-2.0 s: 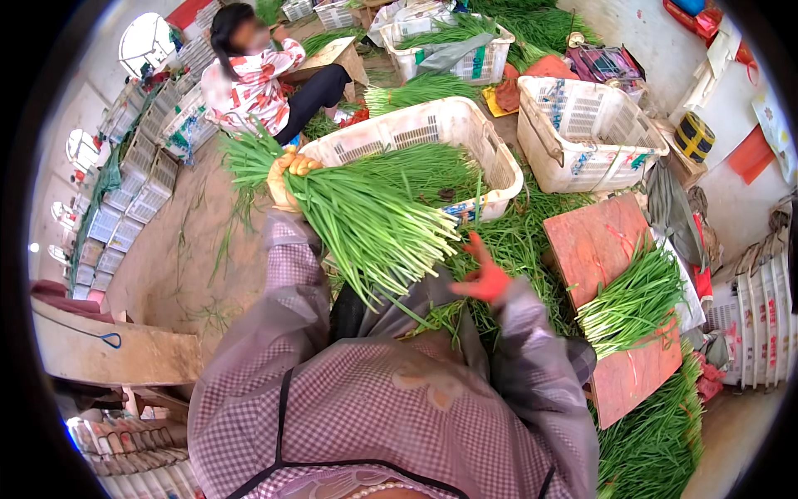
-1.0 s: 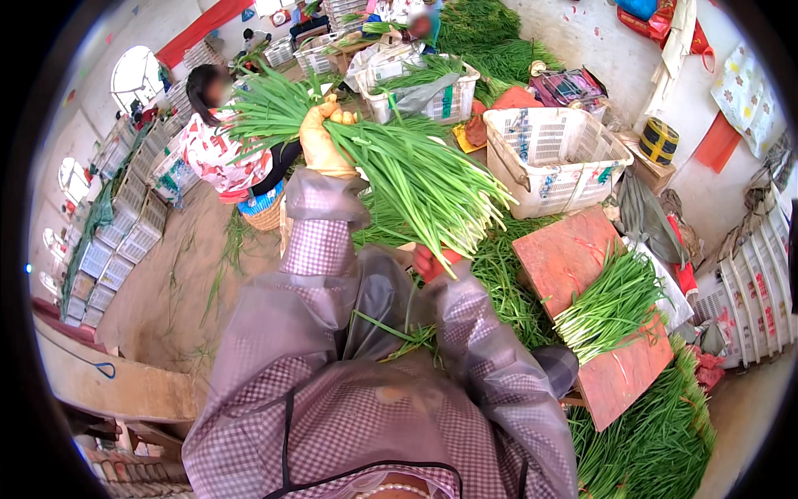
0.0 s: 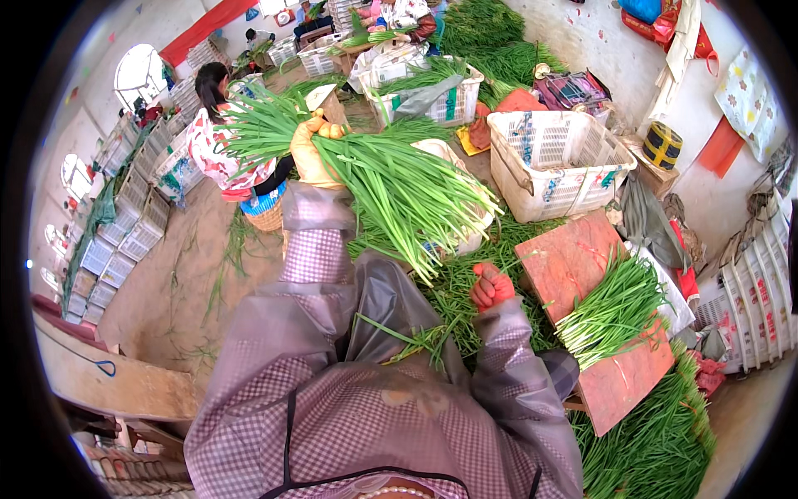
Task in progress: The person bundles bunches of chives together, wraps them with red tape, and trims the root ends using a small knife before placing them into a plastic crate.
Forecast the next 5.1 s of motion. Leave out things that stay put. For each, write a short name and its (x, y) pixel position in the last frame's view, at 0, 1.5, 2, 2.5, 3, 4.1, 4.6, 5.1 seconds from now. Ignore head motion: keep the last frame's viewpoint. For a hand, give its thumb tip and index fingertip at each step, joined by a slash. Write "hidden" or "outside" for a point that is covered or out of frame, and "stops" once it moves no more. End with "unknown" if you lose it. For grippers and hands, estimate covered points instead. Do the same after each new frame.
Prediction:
bunch of green chives: (370, 172) (393, 339) (410, 338) (435, 336) (437, 324) (422, 318) (424, 323) (424, 325)
left hand: (315, 119)/(318, 115) (317, 345)/(323, 330) (435, 251)/(441, 238) (430, 312)/(455, 322) (428, 326)/(457, 305) (438, 286)/(445, 286) (453, 304)/(458, 293) (452, 296)/(459, 289)

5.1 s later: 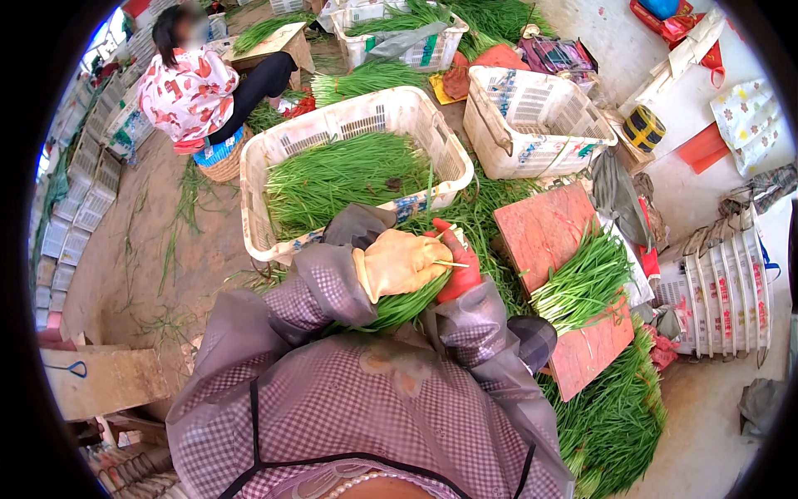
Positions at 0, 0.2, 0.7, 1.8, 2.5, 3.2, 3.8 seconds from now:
bunch of green chives: (407, 299) (404, 288) (527, 165) (499, 241) (495, 243) (484, 214) (489, 177)
left hand: (438, 271)/(445, 264) (429, 248)/(437, 248) (430, 276)/(436, 271) (443, 270)/(456, 265) (453, 295)/(463, 303) (455, 274)/(475, 267) (457, 267)/(463, 261)
right hand: (445, 232)/(437, 222) (444, 235)/(438, 228) (594, 127)/(602, 118) (426, 294)/(423, 275) (485, 270)/(489, 266) (486, 339)/(470, 334) (449, 302)/(442, 297)

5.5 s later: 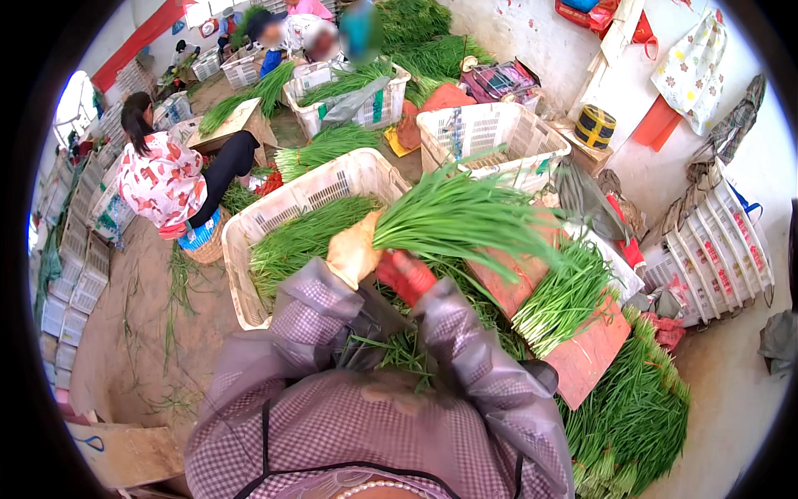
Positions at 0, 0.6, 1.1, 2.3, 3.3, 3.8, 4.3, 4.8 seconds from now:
bunch of green chives: (449, 218) (441, 230) (484, 245) (565, 250) (621, 220) (578, 298) (576, 288) (568, 289)
left hand: (382, 243)/(380, 216) (432, 273)/(443, 280) (452, 303)/(466, 321) (414, 271)/(419, 280) (617, 242)/(613, 216) (551, 308)/(541, 290) (553, 337)/(537, 284) (547, 333)/(537, 286)
right hand: (400, 257)/(386, 243) (460, 266)/(424, 270) (492, 259)/(458, 232) (567, 252)/(556, 223) (596, 232)/(588, 224) (565, 291)/(561, 294) (565, 293)/(566, 298) (586, 299)/(583, 302)

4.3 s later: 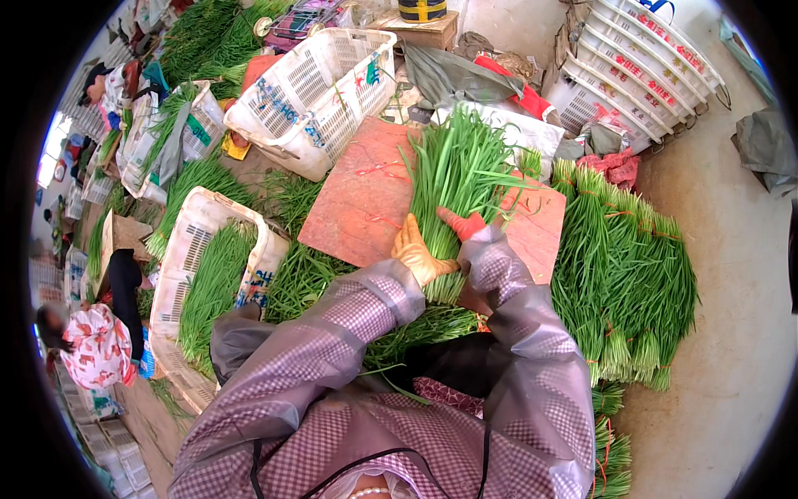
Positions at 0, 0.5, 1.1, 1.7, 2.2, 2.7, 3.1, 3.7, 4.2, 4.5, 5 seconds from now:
bunch of green chives: (451, 193) (447, 196) (459, 197) (449, 202) (456, 203) (452, 203) (455, 205) (444, 199) (445, 192) (432, 190) (438, 192)
red plastic tie strip: hidden hidden hidden (493, 258) (493, 258) (492, 256) (496, 259) (428, 246) (395, 222) (376, 221) (382, 221)
left hand: (454, 265)/(402, 217) (448, 262)/(405, 217) (448, 262)/(409, 219) (447, 262)/(407, 218) (450, 262)/(411, 216) (446, 262)/(406, 216) (446, 264)/(406, 217) (439, 258)/(407, 216) (424, 254)/(418, 239) (368, 229)/(368, 221) (374, 218)/(375, 219)
right hand: (437, 210)/(451, 208) (479, 193)/(479, 198) (484, 156)/(485, 152) (514, 137)/(520, 124) (506, 261)/(507, 257) (502, 257)/(500, 249) (497, 264)/(495, 260) (436, 245)/(436, 239) (399, 223)/(400, 214) (390, 223)/(391, 218) (393, 223)/(396, 223)

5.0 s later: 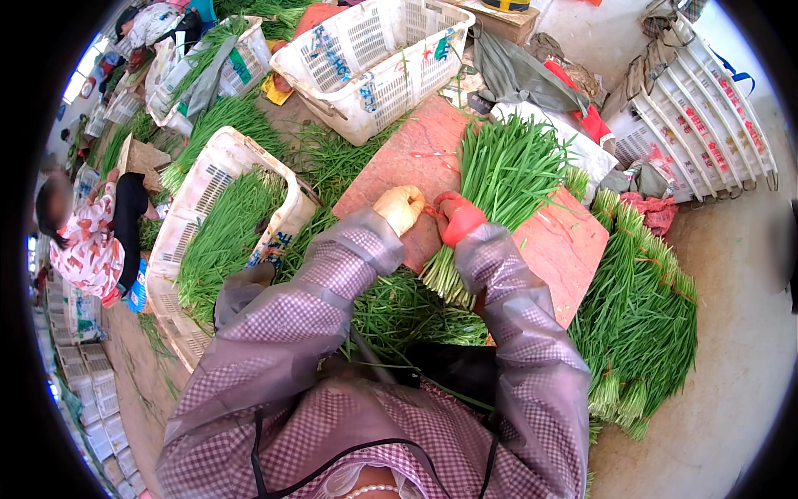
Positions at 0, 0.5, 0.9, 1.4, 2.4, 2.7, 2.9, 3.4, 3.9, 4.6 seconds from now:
bunch of green chives: (496, 197) (496, 201) (495, 200) (494, 200) (496, 212) (504, 218) (509, 231) (481, 241) (486, 243) (574, 207)
red plastic tie strip: (430, 210) (435, 209) (442, 208) (447, 211) (424, 187) (414, 183) (420, 215) (417, 245) (413, 246) (646, 286)
left hand: (422, 204)/(423, 205) (427, 202)/(430, 204) (431, 204)/(435, 200) (443, 199)/(449, 194) (421, 251)/(416, 185) (424, 238)/(428, 190) (422, 242)/(425, 201) (416, 246)/(424, 219) (398, 253)/(424, 204) (401, 178)/(392, 86)
right hand: (443, 216)/(445, 217) (444, 216)/(447, 218) (445, 217)/(448, 217) (449, 210)/(443, 209) (429, 182)/(420, 182) (426, 164)/(413, 164) (430, 159)/(417, 160) (383, 310)/(382, 308) (392, 291)/(386, 274) (616, 314)/(671, 275)

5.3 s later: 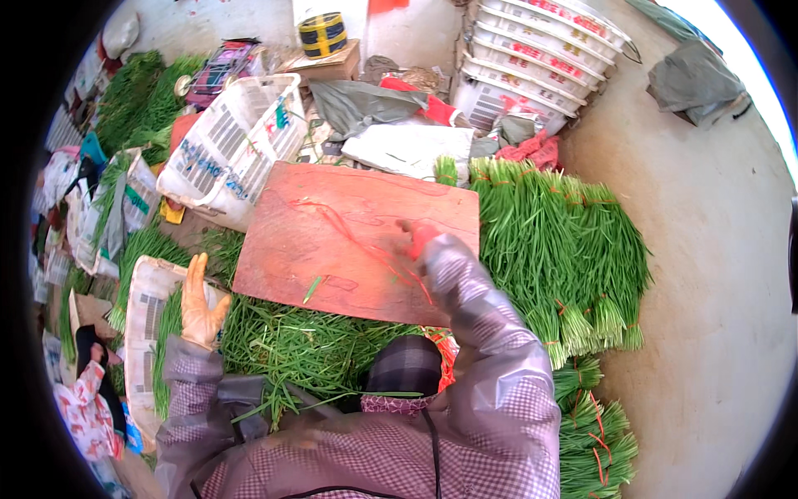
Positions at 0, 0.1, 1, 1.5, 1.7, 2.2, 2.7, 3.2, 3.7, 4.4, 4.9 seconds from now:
bunch of green chives: (524, 225) (524, 225) (524, 225) (524, 225) (524, 225) (524, 225) (527, 218) (527, 212) (529, 213) (551, 218) (525, 220)
red plastic tie strip: hidden hidden hidden (562, 187) (562, 187) (559, 187) (554, 186) (545, 172) (553, 181) (573, 196) (541, 197)
left hand: (230, 296)/(204, 255) (229, 299)/(205, 256) (421, 237)/(416, 200) (502, 194)/(495, 184) (513, 185)/(501, 177) (513, 186)/(509, 181) (513, 180)/(511, 180) (518, 171)/(522, 178) (518, 170)/(521, 175) (531, 178)/(529, 168) (547, 227)/(544, 201)
right hand: (401, 243)/(408, 222) (386, 263)/(390, 238) (516, 243)/(520, 234) (546, 207)/(549, 199) (569, 209)/(572, 203) (564, 197)/(565, 201) (559, 197)/(560, 196) (543, 185)/(541, 183) (518, 191)/(519, 190) (582, 206)/(572, 208) (564, 205)/(553, 215)

